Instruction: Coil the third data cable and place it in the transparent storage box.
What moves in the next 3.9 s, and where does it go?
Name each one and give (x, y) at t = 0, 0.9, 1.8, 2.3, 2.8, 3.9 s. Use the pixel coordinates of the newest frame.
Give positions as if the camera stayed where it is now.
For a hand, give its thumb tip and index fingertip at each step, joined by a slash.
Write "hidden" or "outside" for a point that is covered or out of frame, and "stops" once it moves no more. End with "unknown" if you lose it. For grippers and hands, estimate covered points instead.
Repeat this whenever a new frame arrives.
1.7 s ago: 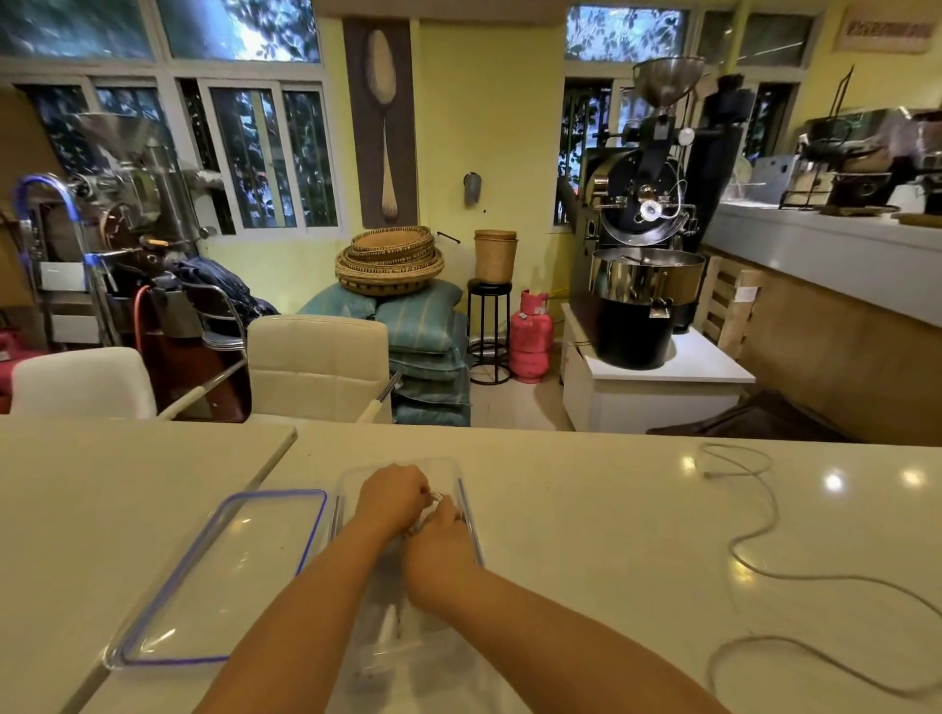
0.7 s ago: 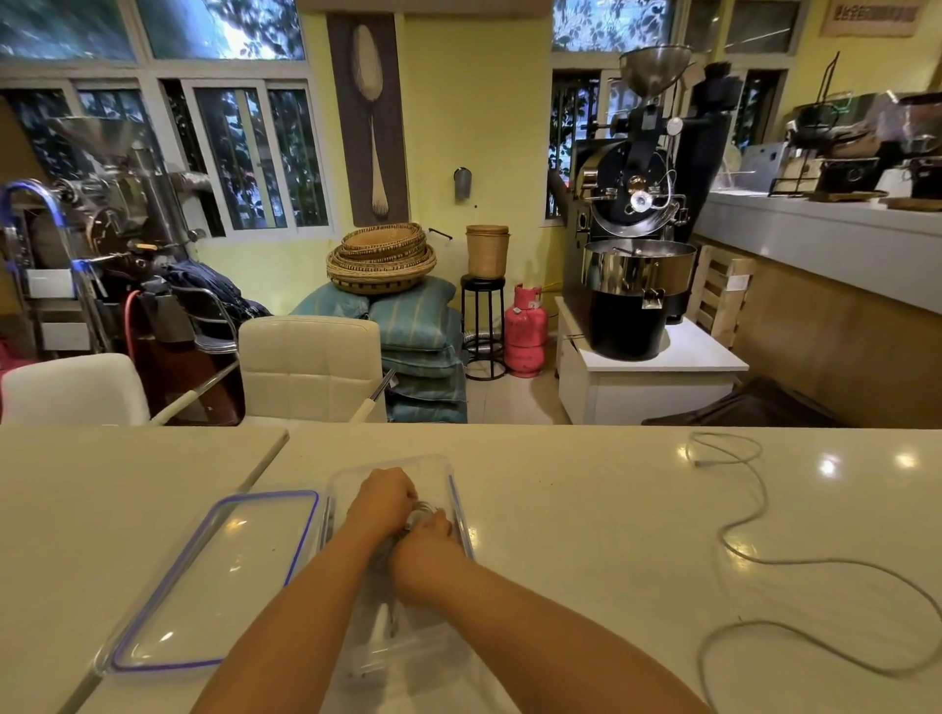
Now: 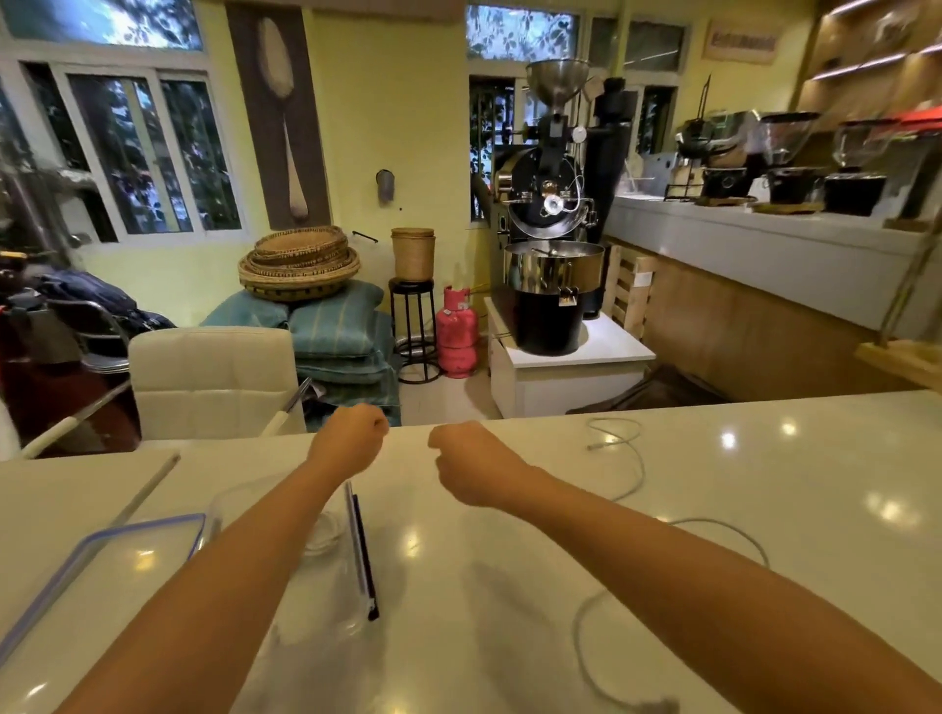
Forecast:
long grey-white USB data cable: (684, 521) (633, 477) (629, 455) (649, 434) (670, 428) (623, 352)
left hand: (375, 423)/(381, 438) (533, 431)/(533, 436) (603, 380)/(623, 384) (639, 267)/(665, 282) (503, 259)/(518, 265) (562, 309)/(575, 349)
right hand: (446, 454)/(439, 442) (618, 434)/(598, 425) (604, 358)/(591, 356) (571, 309)/(542, 301) (539, 377)/(525, 396) (547, 210)/(550, 237)

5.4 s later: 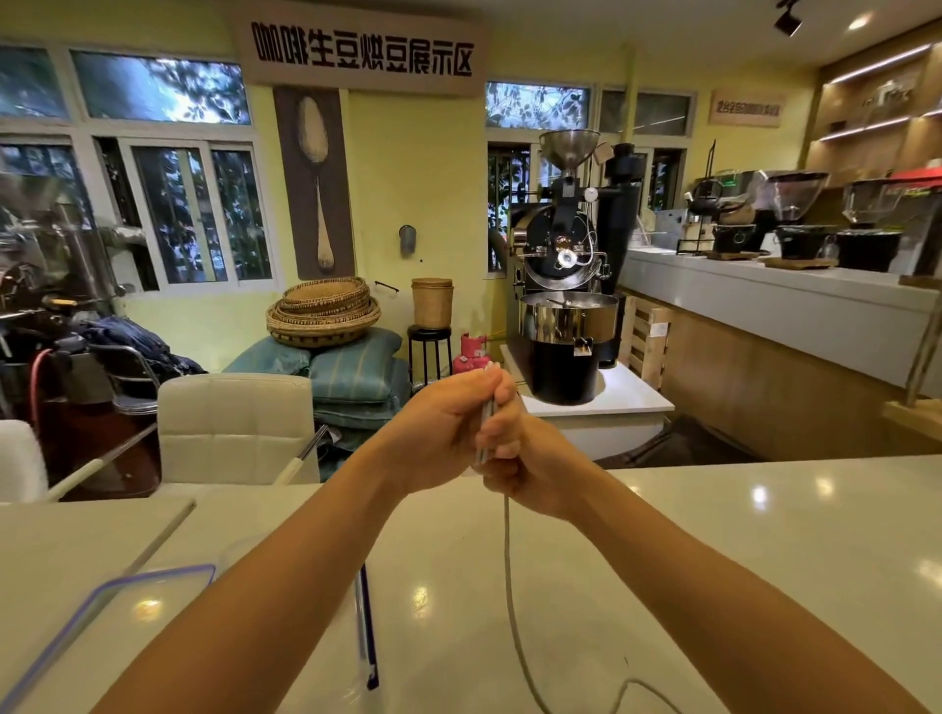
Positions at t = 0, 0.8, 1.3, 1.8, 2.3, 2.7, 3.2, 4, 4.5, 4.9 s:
long grey-white USB data cable: (497, 464) (440, 429) (489, 448) (465, 400) (482, 446) (492, 427) (453, 410) (460, 440) (465, 455) (490, 438)
left hand: (507, 366)/(512, 402) (467, 407)/(477, 443) (506, 399)/(519, 440) (493, 376)/(506, 411) (497, 406)/(511, 459) (523, 373)/(522, 410) (482, 389)/(488, 425) (489, 396)/(512, 418) (496, 467)/(519, 456) (484, 424)/(501, 434)
right hand: (472, 418)/(490, 435) (456, 461)/(455, 475) (488, 374)/(503, 392) (451, 467)/(441, 498) (513, 383)/(520, 393) (496, 389)/(491, 414) (445, 471)/(430, 480) (462, 420)/(467, 419) (470, 447)/(488, 436) (474, 405)/(502, 411)

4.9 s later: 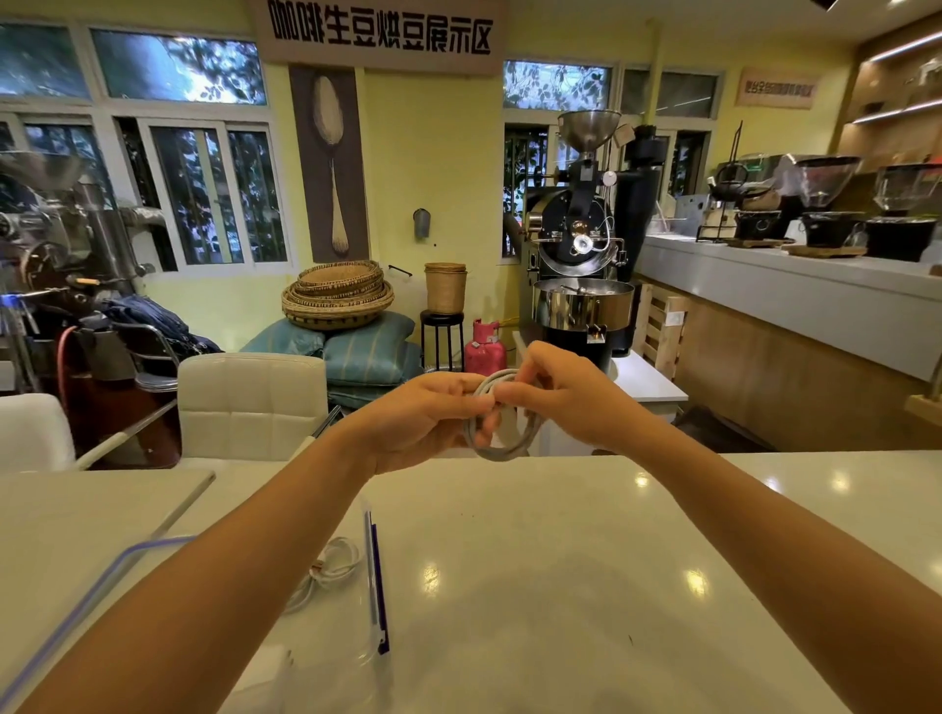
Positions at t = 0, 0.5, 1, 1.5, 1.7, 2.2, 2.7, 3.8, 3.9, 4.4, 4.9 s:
long grey-white USB data cable: (502, 415) (491, 424) (476, 439) (476, 433) (471, 442) (480, 443) (484, 445) (501, 418) (500, 428) (510, 426) (498, 428)
left hand: (496, 402)/(512, 412) (480, 398)/(503, 415) (469, 418)/(489, 428) (461, 413)/(479, 419) (451, 439)/(469, 430) (473, 433)/(491, 421) (477, 430)/(477, 404) (450, 400)/(463, 410) (468, 415)/(487, 419) (486, 414)/(500, 403) (494, 390)/(501, 383)
right hand: (486, 383)/(515, 390) (480, 386)/(515, 393) (473, 392)/(472, 401) (480, 380)/(475, 402) (474, 390)/(472, 410) (485, 387)/(483, 406) (477, 416)/(480, 417) (521, 379)/(503, 389) (508, 388)/(489, 400) (515, 388)/(499, 394) (501, 385)/(490, 401)

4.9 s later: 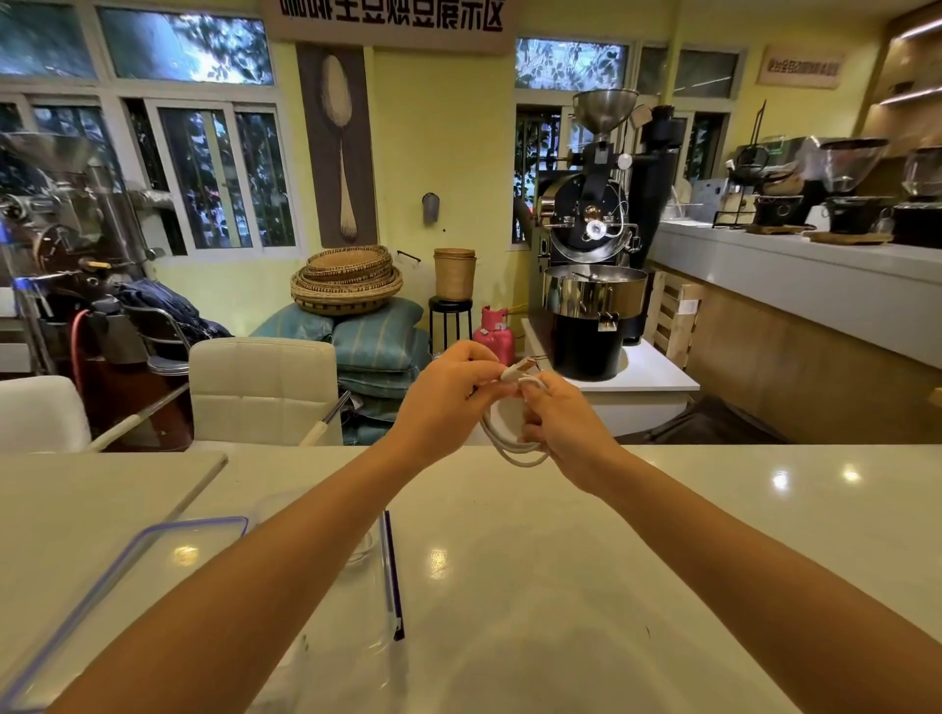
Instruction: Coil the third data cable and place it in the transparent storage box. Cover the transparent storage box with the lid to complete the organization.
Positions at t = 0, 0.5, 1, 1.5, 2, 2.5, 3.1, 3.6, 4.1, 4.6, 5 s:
long grey-white USB data cable: (517, 417) (500, 442) (496, 437) (487, 424) (400, 418) (325, 520) (340, 611) (344, 617) stops
left hand: (513, 378)/(520, 370) (486, 391)/(483, 393) (483, 400)/(498, 423) (482, 401)/(499, 416) (397, 390)/(421, 405) (333, 499)/(332, 523) (329, 594)/(322, 591) (328, 596)/(330, 581) (282, 536)/(296, 532) (74, 599)/(68, 600) (43, 637)/(41, 638)
right hand: (520, 372)/(508, 389) (499, 407)/(492, 425) (488, 395)/(485, 411) (476, 389)/(470, 387) (412, 403)/(412, 384) (334, 482)/(337, 477) (353, 581)/(353, 565) (355, 585)/(351, 577) (329, 546)/(311, 535) (137, 583)/(160, 553) (141, 637)/(183, 606)

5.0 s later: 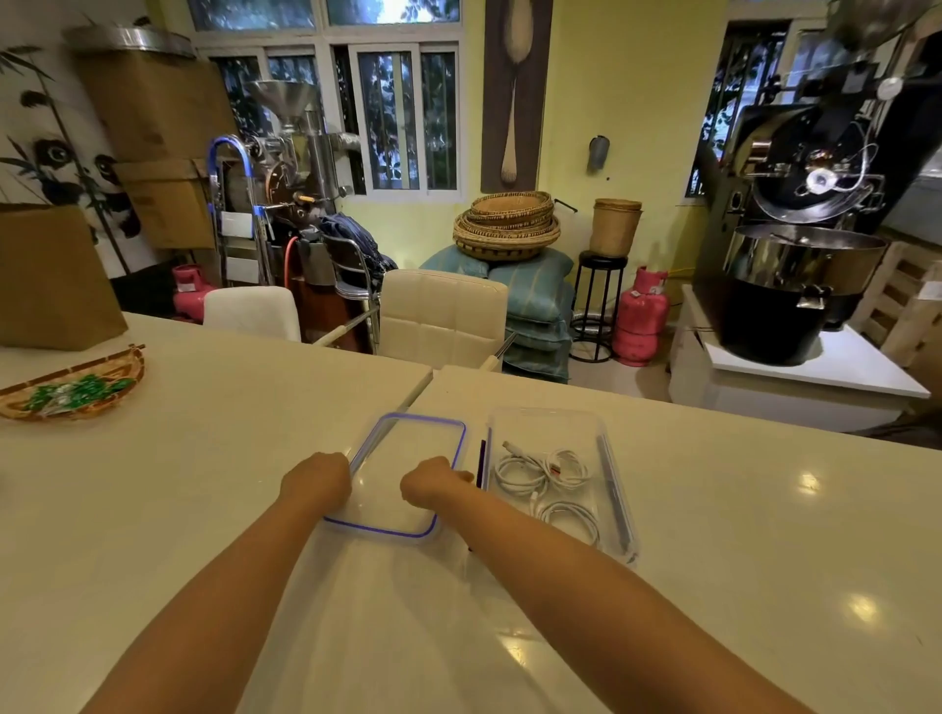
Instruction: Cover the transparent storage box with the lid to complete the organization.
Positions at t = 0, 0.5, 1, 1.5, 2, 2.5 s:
clear box lid with blue rim: (397, 474) (388, 439) (522, 371) (577, 382) (555, 449) (547, 466)
left hand: (340, 473)/(334, 474) (329, 453)/(315, 462) (493, 327)/(487, 362) (540, 373)/(557, 375) (510, 441)/(522, 444) (486, 459)/(498, 470)
right hand: (410, 492)/(428, 479) (429, 447)/(441, 427) (564, 322)/(556, 287) (567, 392)/(568, 349) (608, 446)/(594, 443) (600, 462)/(588, 457)

